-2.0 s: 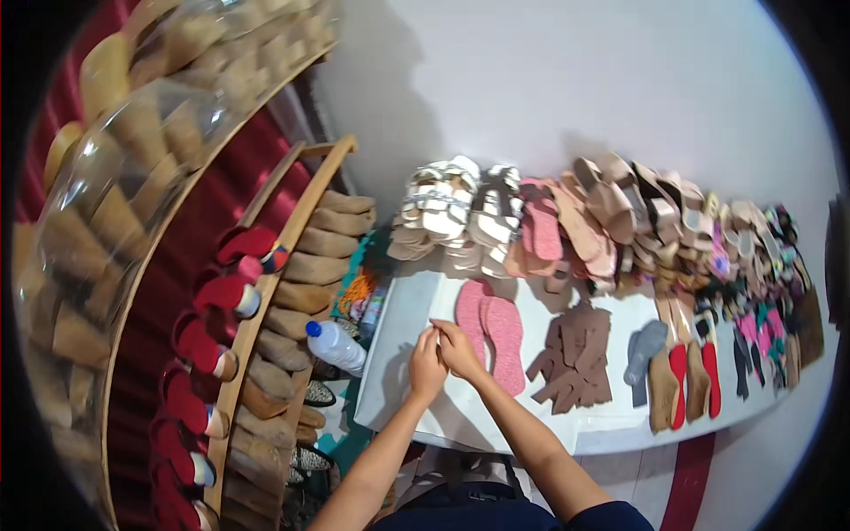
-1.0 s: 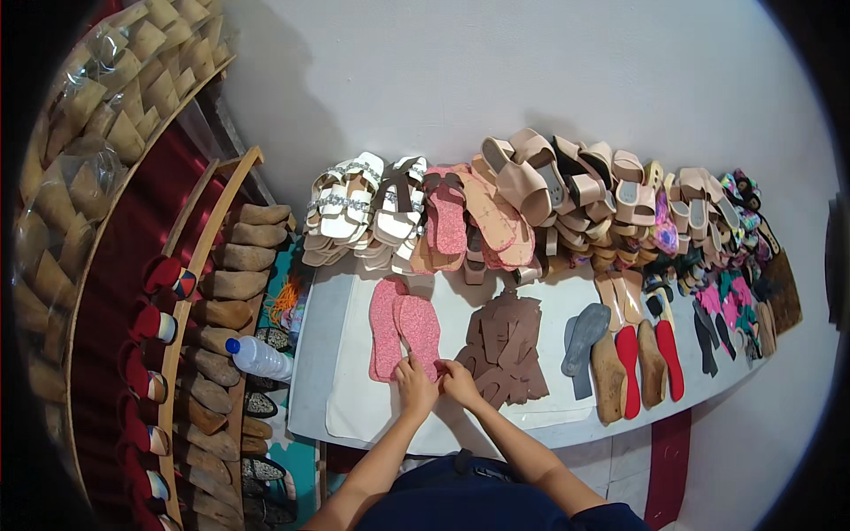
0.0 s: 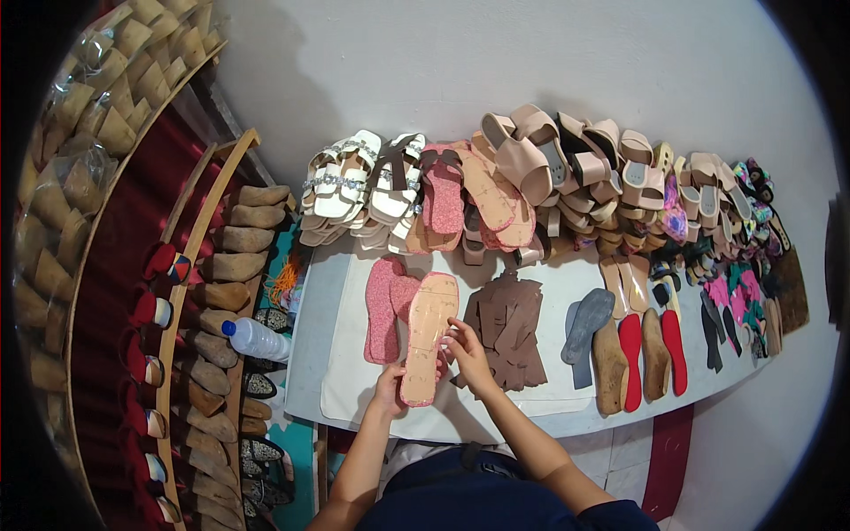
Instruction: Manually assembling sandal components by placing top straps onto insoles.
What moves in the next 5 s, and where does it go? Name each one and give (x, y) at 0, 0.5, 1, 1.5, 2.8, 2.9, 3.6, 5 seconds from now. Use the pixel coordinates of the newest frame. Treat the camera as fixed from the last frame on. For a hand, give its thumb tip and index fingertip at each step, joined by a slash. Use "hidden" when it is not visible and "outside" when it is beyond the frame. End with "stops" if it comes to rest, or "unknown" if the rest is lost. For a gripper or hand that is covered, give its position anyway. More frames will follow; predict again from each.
pink patterned insole with tan underside: (426, 339) (426, 341) (434, 336) (429, 349) (423, 350) (423, 350) (427, 354) (427, 374)
dark brown H-shaped strap: (509, 323) (509, 323) (509, 323) (512, 329) (531, 359) (530, 356) (497, 353) (436, 348)
left hand: (403, 366)/(429, 354) (396, 365)/(426, 359) (428, 367)/(414, 340) (419, 350)/(422, 350) (414, 350)/(414, 339) (414, 351)/(414, 339) (418, 358)/(418, 345) (418, 361)/(426, 363)
right hand: (451, 340)/(447, 322) (447, 356)/(452, 333) (453, 342)/(453, 337) (508, 348)/(524, 336) (541, 347)/(525, 337) (539, 347)/(522, 337) (502, 355)/(504, 345) (453, 357)/(454, 339)

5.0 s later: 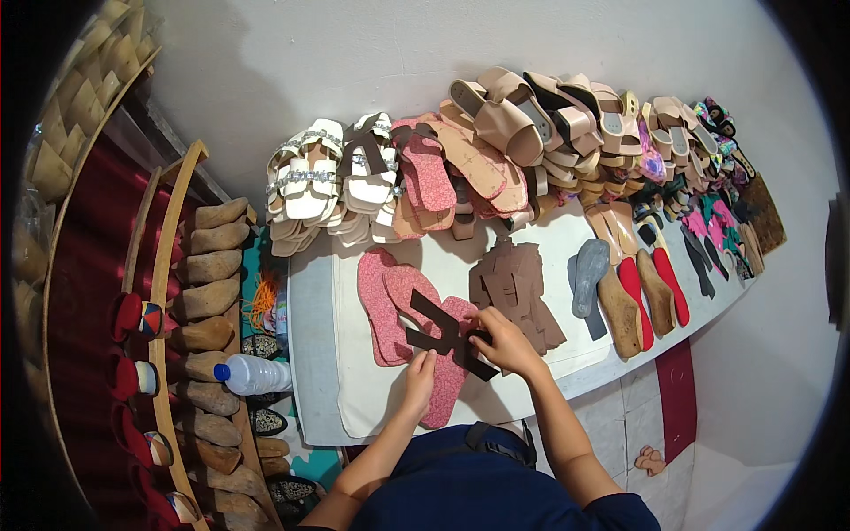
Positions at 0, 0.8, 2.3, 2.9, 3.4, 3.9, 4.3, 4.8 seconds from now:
pink patterned insole with tan underside: (448, 364) (450, 344) (450, 366) (451, 368) (448, 371) (448, 369) (442, 369) (447, 363)
dark brown H-shaped strap: (450, 335) (448, 322) (465, 318) (469, 323) (467, 324) (466, 322) (459, 319) (469, 313)
left hand: (432, 353)/(439, 353) (459, 372)/(432, 331) (442, 365)/(456, 358) (440, 365)/(457, 359) (436, 366)/(453, 359) (439, 361)/(454, 353) (432, 359)/(450, 352) (444, 358)/(456, 353)
right hand: (474, 340)/(471, 320) (473, 319)/(472, 310) (461, 310)/(446, 291) (469, 317)/(456, 301) (468, 318)/(452, 303) (473, 314)/(463, 303) (468, 316)/(453, 302) (461, 312)/(438, 289)

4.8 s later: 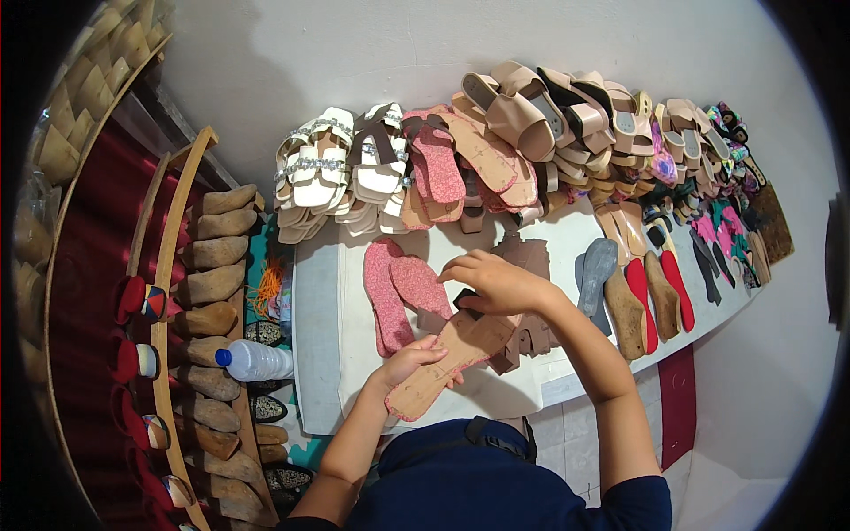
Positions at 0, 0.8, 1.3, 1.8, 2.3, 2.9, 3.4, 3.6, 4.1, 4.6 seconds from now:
pink patterned insole with tan underside: (449, 356) (443, 363) (440, 367) (442, 369) (439, 370) (439, 371) (457, 366) (451, 369) (443, 372) (444, 375)
dark brown H-shaped strap: (473, 307) (457, 314) (454, 320) (456, 321) (451, 318) (441, 320) (457, 329) stops
left hand: (446, 351)/(458, 346) (439, 354)/(455, 345) (440, 354)/(454, 333) (445, 351)/(455, 330) (445, 347)/(449, 325) (445, 341)/(444, 317) (460, 355)/(461, 338) (453, 352)/(454, 332) stops
right hand: (465, 305)/(443, 281) (452, 322)/(444, 317) (472, 334)/(464, 329) (478, 341)/(465, 334) (480, 338)/(468, 335) (471, 332)/(457, 327) (436, 295)/(421, 285) (459, 308)/(445, 303) (481, 336)/(462, 329) (489, 342)/(469, 333)

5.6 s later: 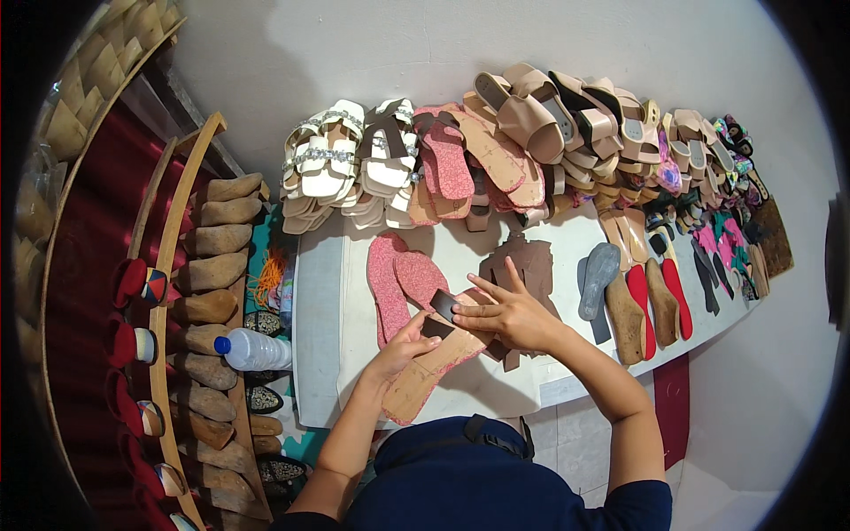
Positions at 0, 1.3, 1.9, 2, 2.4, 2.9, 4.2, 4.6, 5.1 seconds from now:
pink patterned insole with tan underside: (436, 357) (434, 353) (429, 332) (430, 332) (435, 326) (447, 314) (437, 326) (441, 309) (444, 307)
dark brown H-shaped strap: (444, 316) (425, 314) (423, 299) (425, 300) (430, 298) (435, 314) (435, 302) (437, 306) (439, 311)
left hand: (440, 339)/(444, 311) (432, 319)/(431, 313) (419, 305)/(417, 299) (421, 305)/(418, 301) (424, 306)/(418, 305) (447, 317)/(429, 303) (424, 307)/(419, 300) (437, 314)/(425, 299) (442, 321)/(434, 310)
right hand: (491, 329)/(459, 322) (473, 333)/(447, 304) (480, 306)/(479, 307) (482, 307)/(482, 308) (484, 316)/(489, 317) (469, 319)/(475, 322) (497, 267)/(497, 255) (474, 301)/(476, 295) (460, 300)/(463, 294)

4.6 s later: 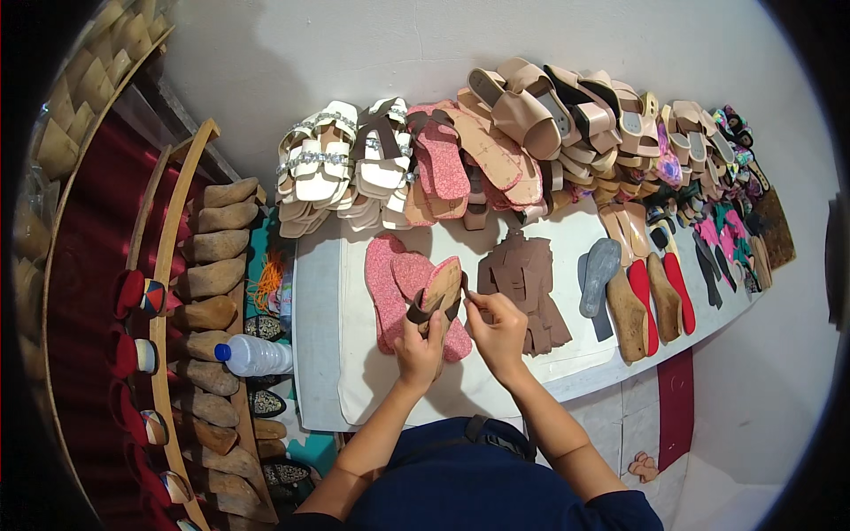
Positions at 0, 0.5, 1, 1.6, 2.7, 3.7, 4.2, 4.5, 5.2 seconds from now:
pink patterned insole with tan underside: (440, 311) (443, 309) (431, 304) (468, 328) (455, 336) (451, 365) (456, 364) (462, 364) (455, 365)
dark brown H-shaped strap: (436, 308) (438, 313) (431, 304) (459, 294) (458, 301) (460, 331) (461, 332) (474, 332) (466, 334)
left hand: (436, 316)/(424, 301) (442, 322)/(433, 312) (439, 313)/(430, 307) (446, 324)/(429, 290) (450, 325)/(441, 302) (446, 345)/(437, 322) (448, 347)/(438, 325) (457, 347)/(440, 322) (450, 341)/(432, 309)
right hand: (473, 303)/(475, 296) (459, 302)/(462, 295) (449, 328)/(442, 293) (475, 335)/(468, 302) (472, 324)/(464, 311) (488, 336)/(488, 316) (488, 331)/(485, 315) (492, 341)/(490, 319) (484, 340)/(482, 319)

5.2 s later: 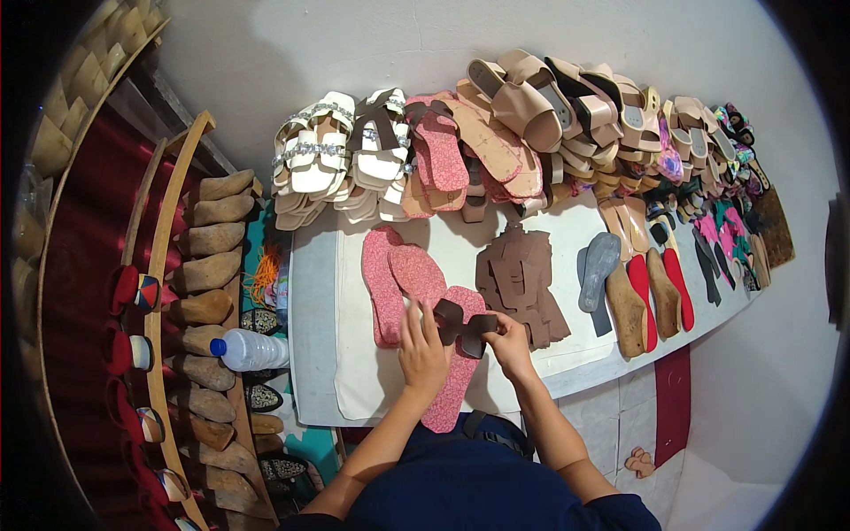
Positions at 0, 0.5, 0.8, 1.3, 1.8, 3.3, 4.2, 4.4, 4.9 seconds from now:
left hand: (448, 335)/(429, 302) (445, 336)/(434, 294) (417, 306)/(428, 295) (446, 347)/(440, 320) (456, 343)/(442, 323) (442, 333)/(437, 321) (409, 307)/(427, 297) (415, 304)/(437, 300) (424, 305)/(447, 305)
right hand: (482, 334)/(480, 313) (480, 330)/(474, 308) (481, 332)/(471, 311) (483, 322)/(473, 303) (483, 316)/(474, 294) (482, 316)/(475, 303) (476, 314)/(466, 308) (476, 311)/(467, 308) (480, 315)/(473, 315)

